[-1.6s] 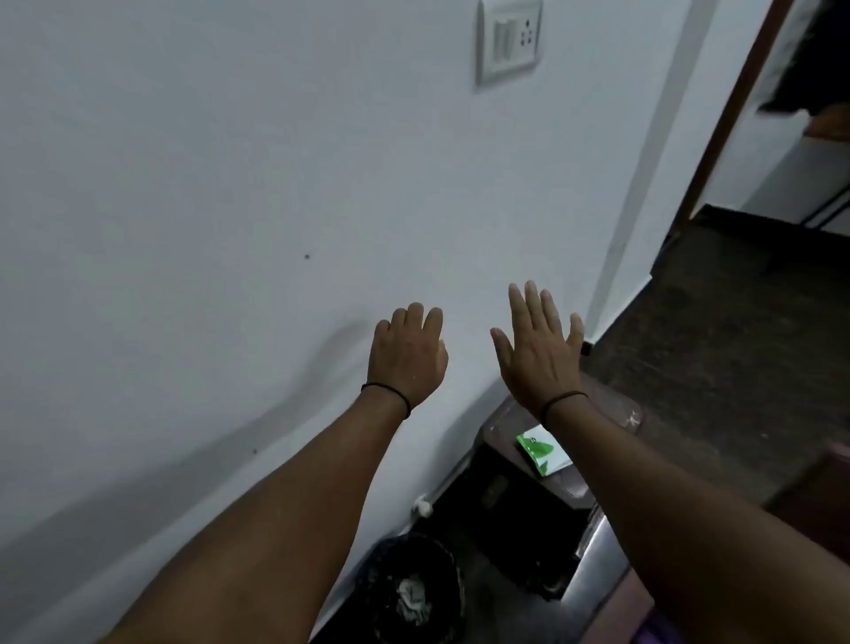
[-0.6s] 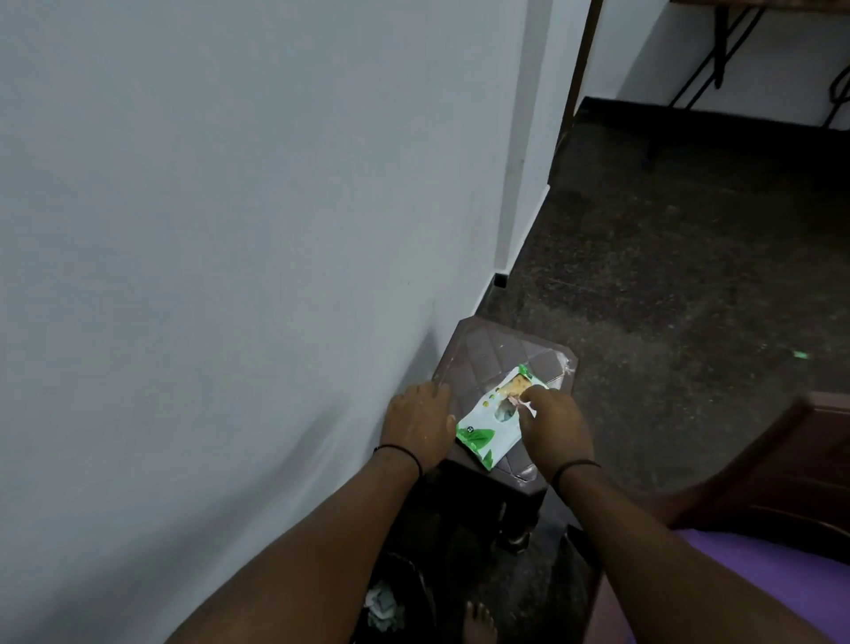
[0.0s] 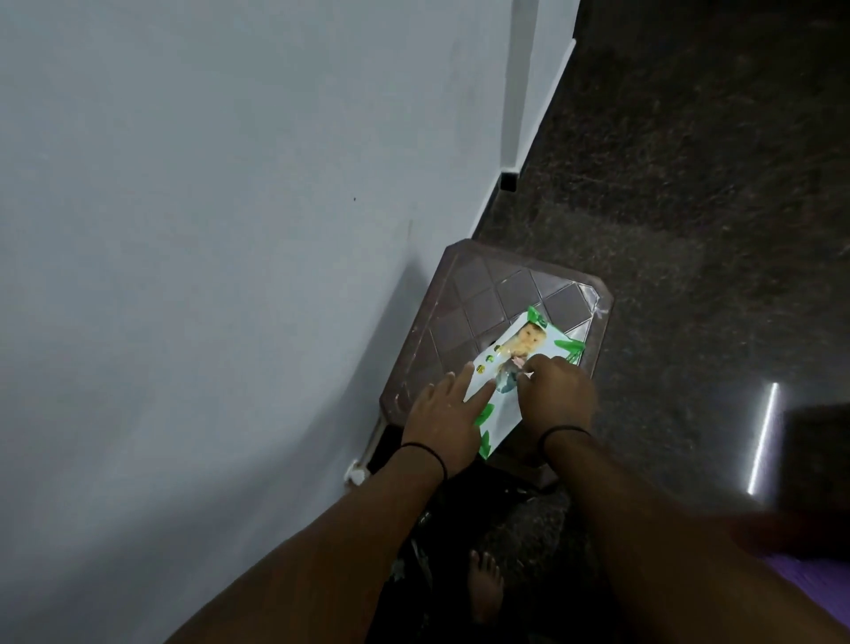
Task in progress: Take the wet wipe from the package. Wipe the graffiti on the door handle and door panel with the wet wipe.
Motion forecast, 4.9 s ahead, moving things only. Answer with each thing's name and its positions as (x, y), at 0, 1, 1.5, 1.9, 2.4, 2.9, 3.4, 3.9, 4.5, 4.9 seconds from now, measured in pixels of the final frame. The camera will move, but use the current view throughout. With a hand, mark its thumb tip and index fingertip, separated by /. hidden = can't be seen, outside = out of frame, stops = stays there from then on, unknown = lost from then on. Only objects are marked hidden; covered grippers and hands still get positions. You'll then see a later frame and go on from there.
pink wet wipe: (518, 363) (508, 377) (445, 374) (291, 399) hidden hidden hidden hidden hidden hidden
left hand: (479, 425)/(491, 376) (492, 398)/(494, 360) (430, 364)/(441, 382) (262, 373)/(255, 396) unknown
right hand: (527, 371)/(530, 369) (516, 353)/(516, 361) (467, 358)/(459, 363) (314, 396)/(309, 391) unknown

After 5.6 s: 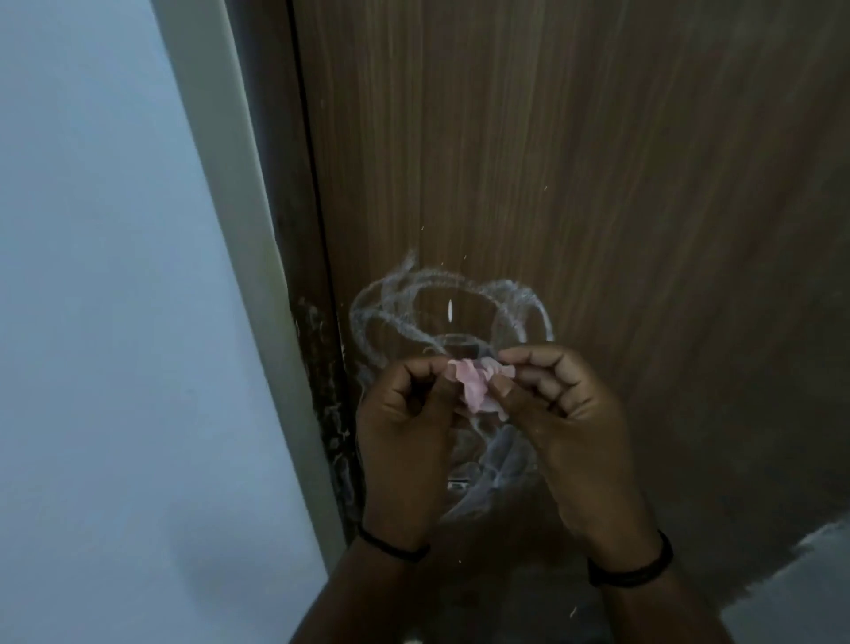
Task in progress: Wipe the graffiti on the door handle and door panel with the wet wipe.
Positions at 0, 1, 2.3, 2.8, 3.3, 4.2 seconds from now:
pink wet wipe: (478, 384) (399, 609) (406, 565) (392, 434) (367, 427) (370, 442)
left hand: (456, 369)/(464, 364) (366, 610)/(387, 601) (405, 558)/(405, 559) (355, 492)/(367, 478) (343, 477)/(352, 453) (347, 473)/(363, 445)
right hand: (499, 377)/(497, 354) (430, 622)/(433, 608) (412, 573)/(407, 544) (401, 431)/(386, 421) (390, 426)/(368, 430) (388, 434)/(366, 440)

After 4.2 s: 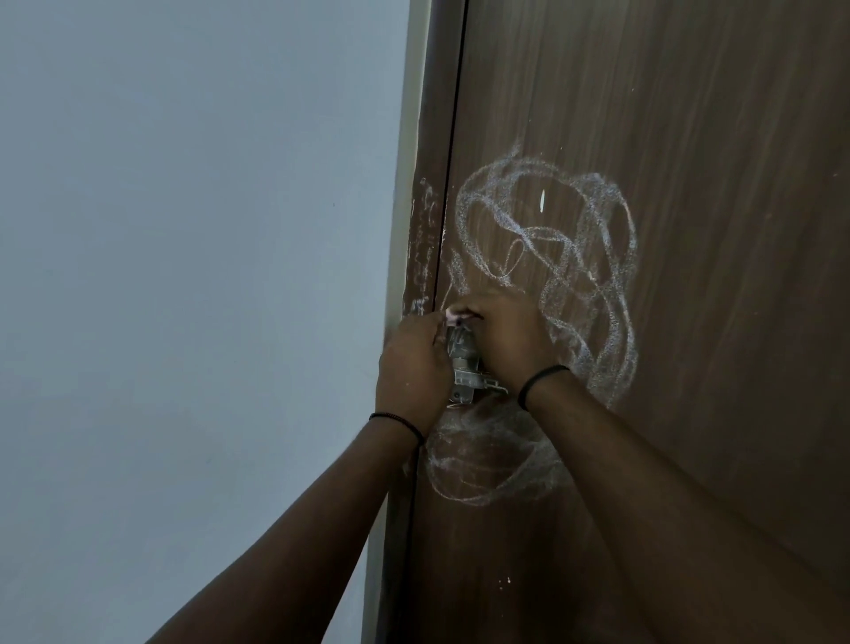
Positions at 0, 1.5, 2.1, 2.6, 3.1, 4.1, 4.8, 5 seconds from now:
pink wet wipe: (456, 316) (464, 308) (465, 308) (462, 307) (460, 309) (449, 333) stops
left hand: (431, 335)/(448, 317) (458, 307)/(454, 315) (471, 299)/(463, 313) (460, 306)/(453, 318) (466, 305)/(454, 328) (450, 332)/(446, 352) (456, 326)/(452, 345) (452, 329)/(448, 345)
right hand: (471, 317)/(451, 318) (471, 317)/(462, 314) (491, 304)/(488, 309) (489, 299)/(508, 301) (492, 300)/(509, 305) (506, 300)/(509, 303) (498, 304)/(506, 307) (507, 303)/(507, 306)

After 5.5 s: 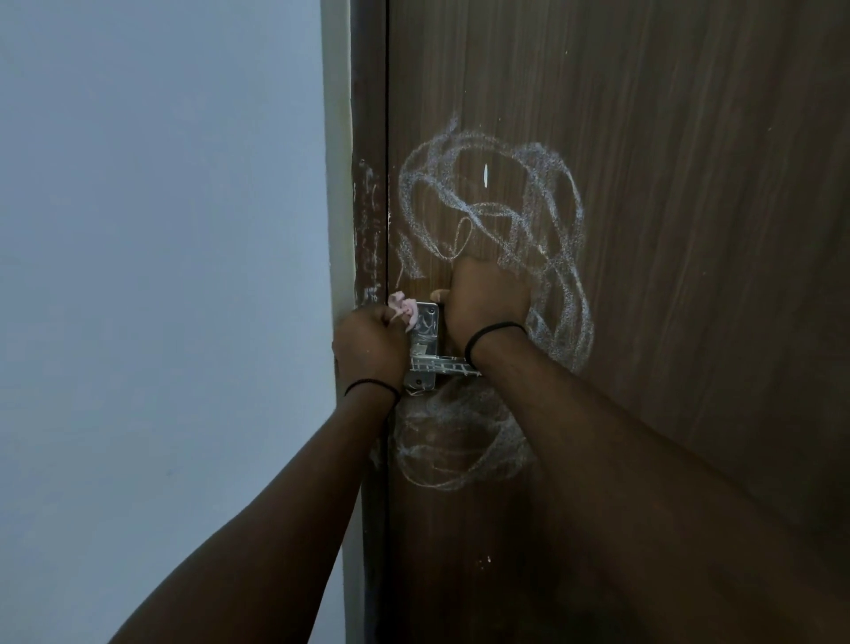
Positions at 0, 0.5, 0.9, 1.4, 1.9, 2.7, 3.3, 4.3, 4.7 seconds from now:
pink wet wipe: (404, 309) (401, 332) (397, 341) (397, 368) (398, 378) (400, 383) (408, 389) (420, 392) (438, 385)
left hand: (405, 308)/(404, 327) (402, 338)/(403, 349) (398, 348)/(402, 361) (400, 367)/(402, 377) (393, 379)/(399, 387) (397, 390)/(408, 387) (416, 395)/(423, 401) (415, 396)/(418, 403) (435, 400)/(441, 410)
right hand: (453, 284)/(458, 286) (446, 286)/(460, 288) (440, 289)/(457, 289) (443, 288)/(461, 288) (440, 287)/(461, 288) (446, 295)/(467, 295) (431, 393)/(421, 403) (421, 401)/(434, 398) (439, 390)/(448, 386)

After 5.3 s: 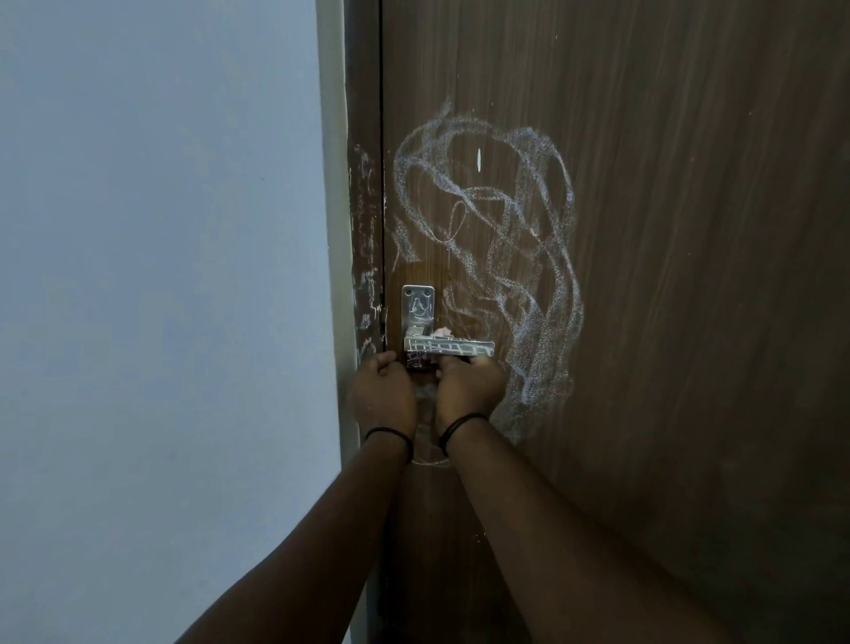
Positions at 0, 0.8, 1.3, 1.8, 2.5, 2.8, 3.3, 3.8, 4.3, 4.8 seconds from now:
pink wet wipe: (442, 335) (442, 374) (439, 310) (431, 323) (430, 312) (431, 320) (430, 317) (408, 288) (421, 290) (421, 263)
left hand: (387, 364)/(393, 348) (380, 362)/(392, 345) (388, 325)/(396, 308) (383, 327)/(392, 310) (383, 326)/(395, 308) (383, 327)/(393, 309) (382, 326)/(395, 309) (361, 304)/(392, 308) stops
right hand: (437, 358)/(438, 361) (442, 378)/(444, 372) (454, 304)/(449, 295) (437, 312)/(446, 327) (432, 293)/(437, 319) (432, 305)/(438, 320) (430, 302)/(436, 320) (413, 296)/(413, 311) (422, 293)/(422, 304) (426, 288)/(418, 300)

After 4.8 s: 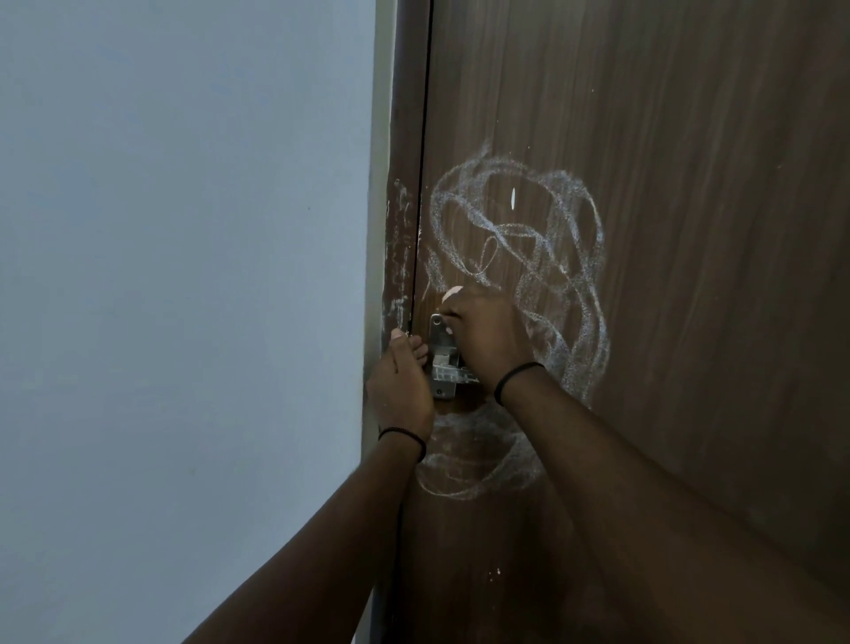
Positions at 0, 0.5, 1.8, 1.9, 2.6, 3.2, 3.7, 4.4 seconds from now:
pink wet wipe: (452, 293) (461, 308) (458, 287) (462, 318) (430, 345) (440, 358) (448, 368) (435, 360)
left hand: (393, 333)/(420, 335) (400, 336)/(420, 336) (405, 343)/(427, 332) (403, 343)/(427, 335) (420, 351)/(426, 348) (416, 347)/(425, 315) (432, 367)/(439, 360) (433, 364)/(428, 352)
right hand: (455, 318)/(447, 329) (460, 326)/(457, 332) (447, 320)/(443, 316) (453, 325)/(458, 329) (437, 357)/(429, 354) (442, 368)/(440, 360) (448, 373)/(450, 367) (435, 353)/(438, 366)

